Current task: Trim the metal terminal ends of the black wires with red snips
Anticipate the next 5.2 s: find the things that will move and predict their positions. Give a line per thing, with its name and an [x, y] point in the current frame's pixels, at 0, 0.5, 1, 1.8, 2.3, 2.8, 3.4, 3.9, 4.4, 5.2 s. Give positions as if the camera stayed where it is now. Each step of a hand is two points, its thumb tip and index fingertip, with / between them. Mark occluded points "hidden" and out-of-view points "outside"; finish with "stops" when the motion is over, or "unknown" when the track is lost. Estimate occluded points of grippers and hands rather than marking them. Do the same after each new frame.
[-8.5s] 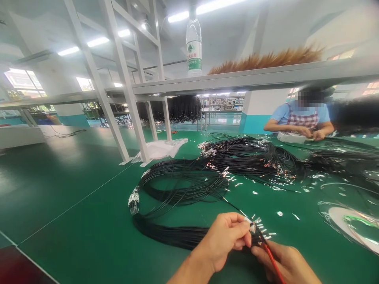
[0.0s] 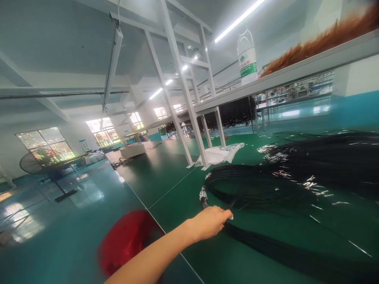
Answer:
black wire with metal terminal: [230, 211] [236, 220] hidden hidden hidden hidden hidden hidden hidden hidden
left hand: [221, 223]/[229, 221] [228, 226]/[235, 226] [223, 213]/[237, 211] outside outside outside outside outside outside outside

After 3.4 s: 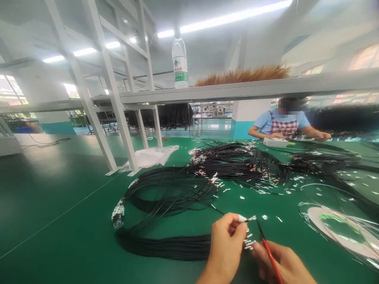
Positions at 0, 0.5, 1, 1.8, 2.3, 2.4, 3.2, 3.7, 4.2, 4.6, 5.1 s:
red-handled snips: [268, 251] [265, 252] [267, 255] [269, 261] [271, 260] [270, 259] [273, 263] [285, 244] [286, 243] [289, 247] [277, 242]
black wire with metal terminal: [246, 220] [247, 220] [248, 222] [249, 225] [249, 224] [250, 225] [246, 222] [256, 237] [259, 242] [257, 236] [255, 231]
left hand: [247, 225]/[250, 225] [247, 225]/[252, 224] [248, 227]/[253, 230] [249, 228]/[255, 234] [248, 228]/[255, 231] [249, 229]/[256, 232] [250, 227]/[249, 232] [254, 240]/[262, 249] [255, 242]/[260, 254] [251, 237]/[259, 246] [250, 233]/[257, 246]

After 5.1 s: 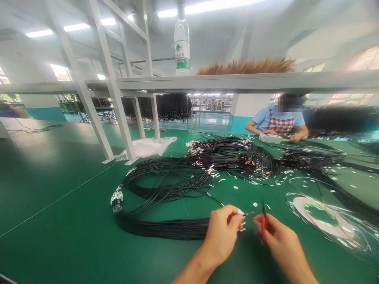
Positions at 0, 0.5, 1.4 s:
left hand: [241, 216]/[246, 227] [238, 224]/[240, 210] [239, 218]/[241, 209]
right hand: [254, 218]/[258, 225] [247, 216]/[243, 222] [242, 224]/[240, 234]

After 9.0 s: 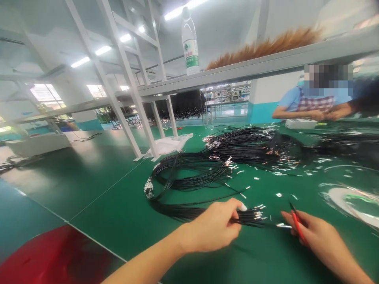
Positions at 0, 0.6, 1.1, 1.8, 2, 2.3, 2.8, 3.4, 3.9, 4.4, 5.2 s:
red-handled snips: [298, 225] [296, 220] [296, 219] [295, 219] [290, 220] [288, 221] [277, 229] [277, 232] [276, 233] [286, 215] [286, 217]
black wire with metal terminal: [252, 223] [260, 217] [265, 213] [264, 215] [265, 214] [263, 210] [256, 201] [257, 204] [256, 207] [259, 209] [262, 215]
left hand: [237, 227]/[248, 217] [257, 221]/[257, 215] [260, 214]/[265, 221] [262, 215]/[265, 225] [262, 215]/[266, 224] [259, 210]/[263, 219] [255, 201]/[259, 207] [255, 205]/[258, 213] [258, 209]/[257, 215] [261, 208]/[260, 214] [261, 217]/[262, 224]
right hand: [281, 212]/[289, 228] [272, 211]/[270, 216] [274, 210]/[274, 219] [270, 211]/[270, 216] [266, 213]/[268, 219] [265, 214]/[270, 228] [259, 221]/[264, 242] [257, 225]/[272, 246] [255, 225]/[270, 244] [263, 210]/[262, 211] [266, 207]/[266, 215]

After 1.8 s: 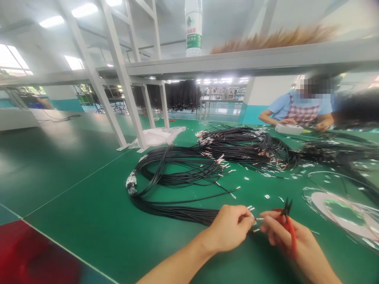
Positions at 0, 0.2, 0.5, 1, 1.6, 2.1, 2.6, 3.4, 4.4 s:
red-handled snips: [287, 226] [283, 226] [280, 227] [267, 234] [266, 236] [265, 238] [279, 220] [278, 223] [294, 219]
black wire with metal terminal: [255, 219] [257, 218] [255, 214] [249, 205] [250, 208] [250, 211] [251, 212] [254, 220] [243, 216]
left hand: [253, 219]/[256, 229] [254, 219]/[256, 229] [251, 214]/[255, 223] [248, 205]/[252, 211] [248, 209]/[250, 217] [253, 214]/[250, 220] [254, 213]/[252, 218] [253, 221]/[253, 229] [240, 210]/[242, 202]
right hand: [263, 216]/[261, 220] [259, 218]/[259, 223] [257, 218]/[260, 233] [249, 225]/[251, 245] [247, 228]/[259, 250] [245, 229]/[258, 248] [257, 215]/[252, 214] [260, 212]/[256, 219] [273, 208]/[272, 213]

